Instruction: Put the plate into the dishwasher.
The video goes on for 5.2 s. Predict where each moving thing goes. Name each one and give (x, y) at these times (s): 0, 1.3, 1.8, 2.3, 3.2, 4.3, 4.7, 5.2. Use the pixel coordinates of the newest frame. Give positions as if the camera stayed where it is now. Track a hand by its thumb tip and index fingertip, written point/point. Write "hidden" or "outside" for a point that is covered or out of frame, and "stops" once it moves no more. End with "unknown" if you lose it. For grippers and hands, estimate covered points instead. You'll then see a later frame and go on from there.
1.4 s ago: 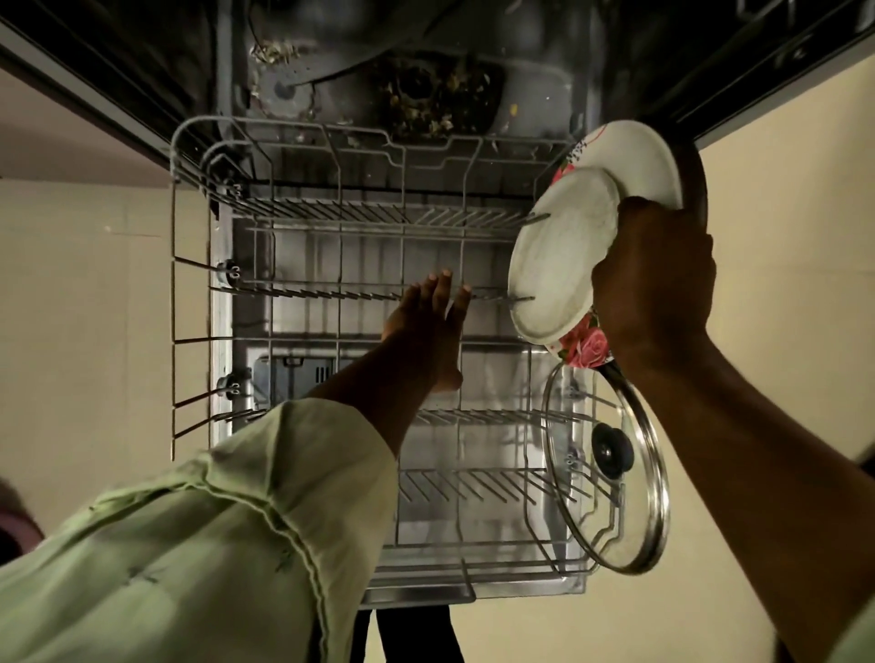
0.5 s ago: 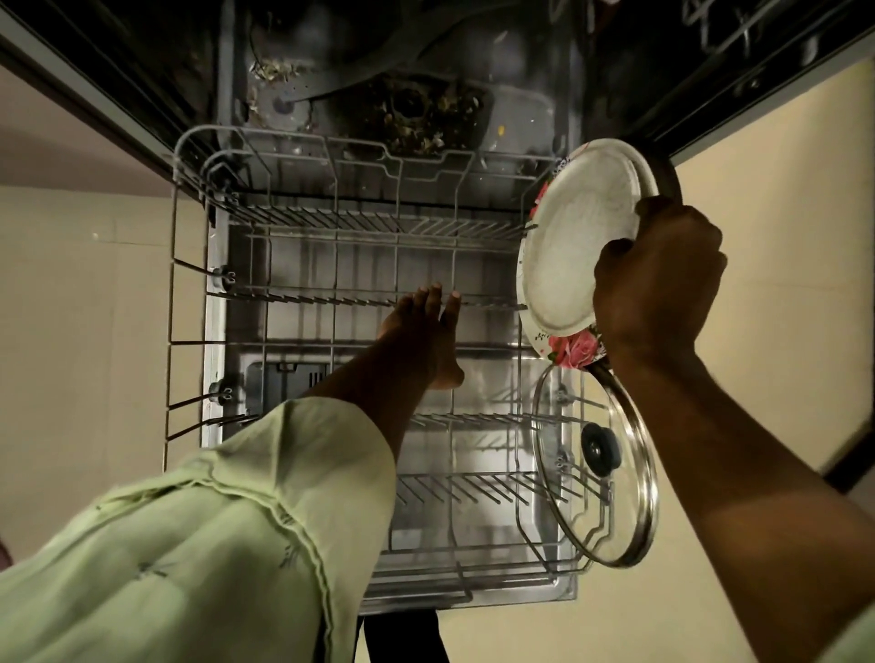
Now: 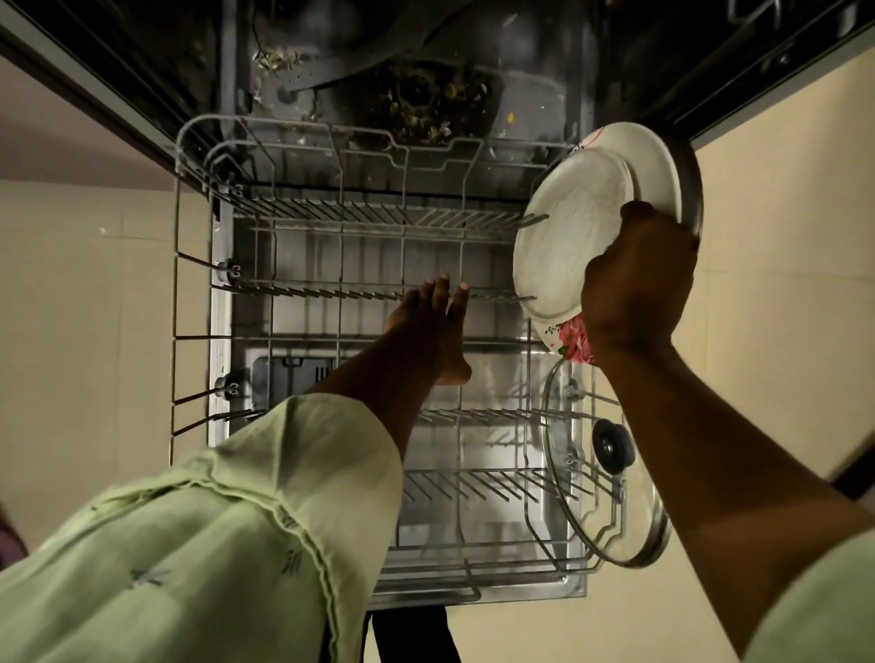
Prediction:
left hand: (460, 363)/(464, 275) outside/(1, 513) unknown
right hand: (630, 236)/(627, 221) outside/(413, 507) unknown

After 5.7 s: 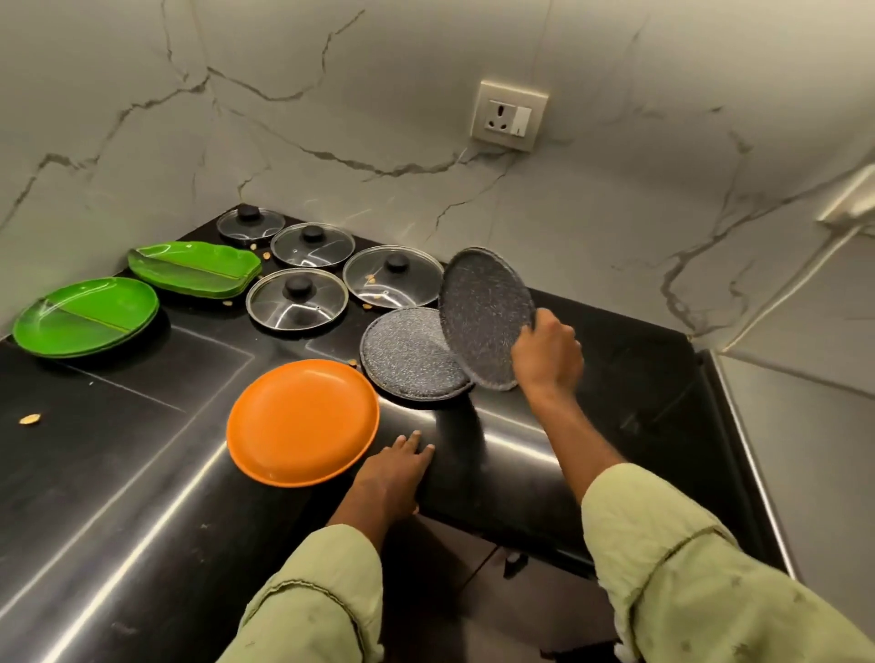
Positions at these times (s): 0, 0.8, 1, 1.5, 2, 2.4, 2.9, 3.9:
grey speckled plate: (487, 319) (583, 500) (605, 555) outside outside outside outside outside
left hand: (413, 503)/(432, 438) (537, 615)/(490, 511) outside/(514, 582) outside outside outside outside outside
right hand: (537, 326)/(533, 327) (663, 571)/(656, 569) (693, 645)/(694, 650) outside outside outside outside outside

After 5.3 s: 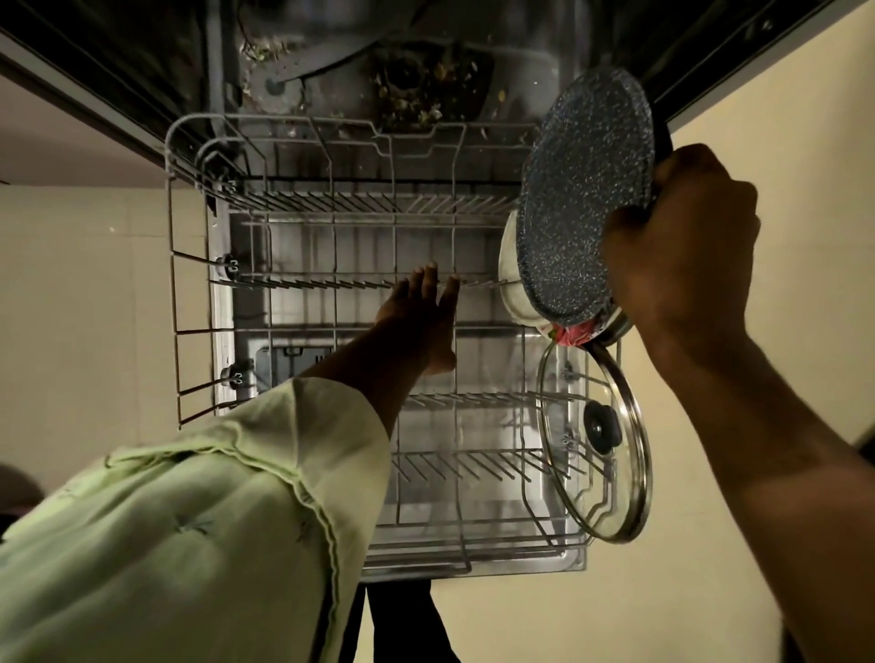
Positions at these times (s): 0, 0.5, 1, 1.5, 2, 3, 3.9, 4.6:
grey speckled plate: (585, 198) (592, 201) (592, 207) (589, 214) (589, 205) (544, 214) (535, 241) (535, 241)
left hand: (449, 351)/(452, 265) (452, 352)/(455, 264) (452, 349)/(455, 264) (453, 350)/(456, 264) (452, 349)/(455, 264) (449, 348)/(455, 264) (388, 361)/(394, 279) unknown
right hand: (634, 197)/(655, 173) (638, 198)/(664, 177) (650, 222)/(660, 211) (642, 245)/(656, 229) (640, 243)/(658, 226) (575, 280)/(603, 206) (431, 359)/(471, 304) unknown

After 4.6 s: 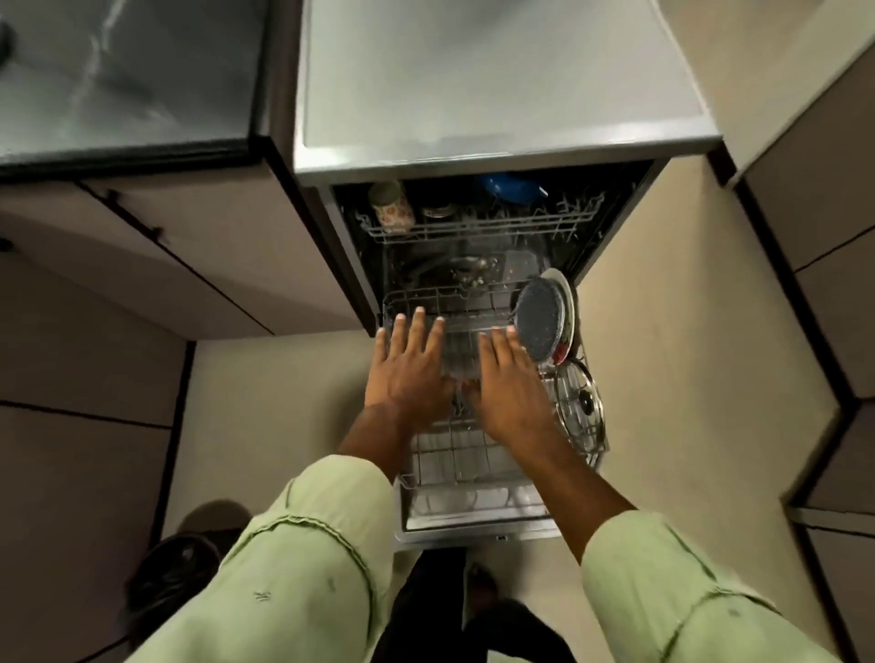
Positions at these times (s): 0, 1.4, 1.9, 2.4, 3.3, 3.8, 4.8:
left hand: (458, 370)/(437, 308) outside outside outside outside outside outside
right hand: (459, 376)/(486, 324) outside outside outside outside outside outside

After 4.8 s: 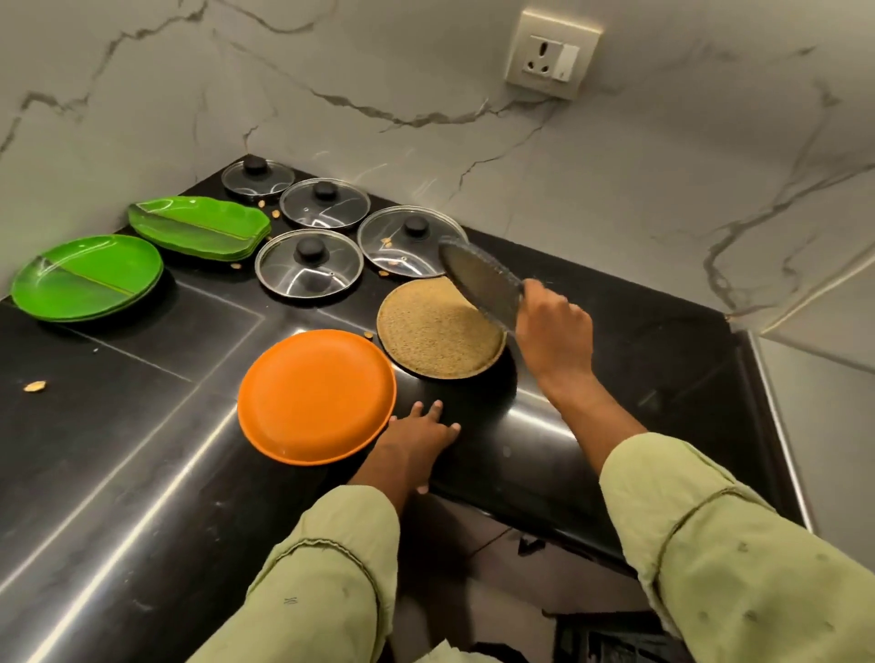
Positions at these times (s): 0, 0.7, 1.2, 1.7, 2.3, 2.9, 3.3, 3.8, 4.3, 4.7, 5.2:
grey speckled plate: (483, 284) (594, 406) (667, 508) outside outside outside outside outside outside outside outside
left hand: (413, 486)/(456, 420) (510, 486)/(502, 417) (606, 635)/(597, 548) outside outside outside outside outside outside outside outside
right hand: (527, 299)/(528, 300) (659, 454)/(648, 451) (739, 586)/(732, 590) outside outside outside outside outside outside outside outside

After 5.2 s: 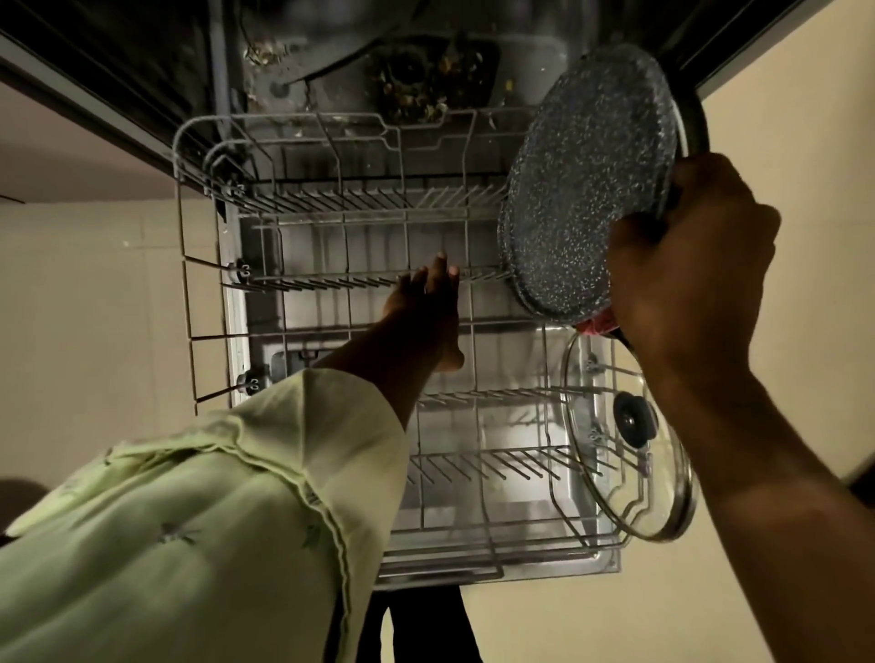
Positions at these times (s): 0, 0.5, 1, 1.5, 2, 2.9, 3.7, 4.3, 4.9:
grey speckled plate: (592, 185) (556, 192) (548, 202) (547, 214) (539, 239) (539, 239) (539, 239) (539, 239) hidden
left hand: (446, 353)/(452, 258) (451, 353)/(453, 257) (450, 349)/(454, 257) (420, 347)/(443, 270) (396, 379)/(402, 293) unknown
right hand: (646, 202)/(662, 170) (597, 195)/(626, 148) (578, 197)/(620, 183) (586, 221)/(606, 221) (443, 361)/(488, 296) unknown

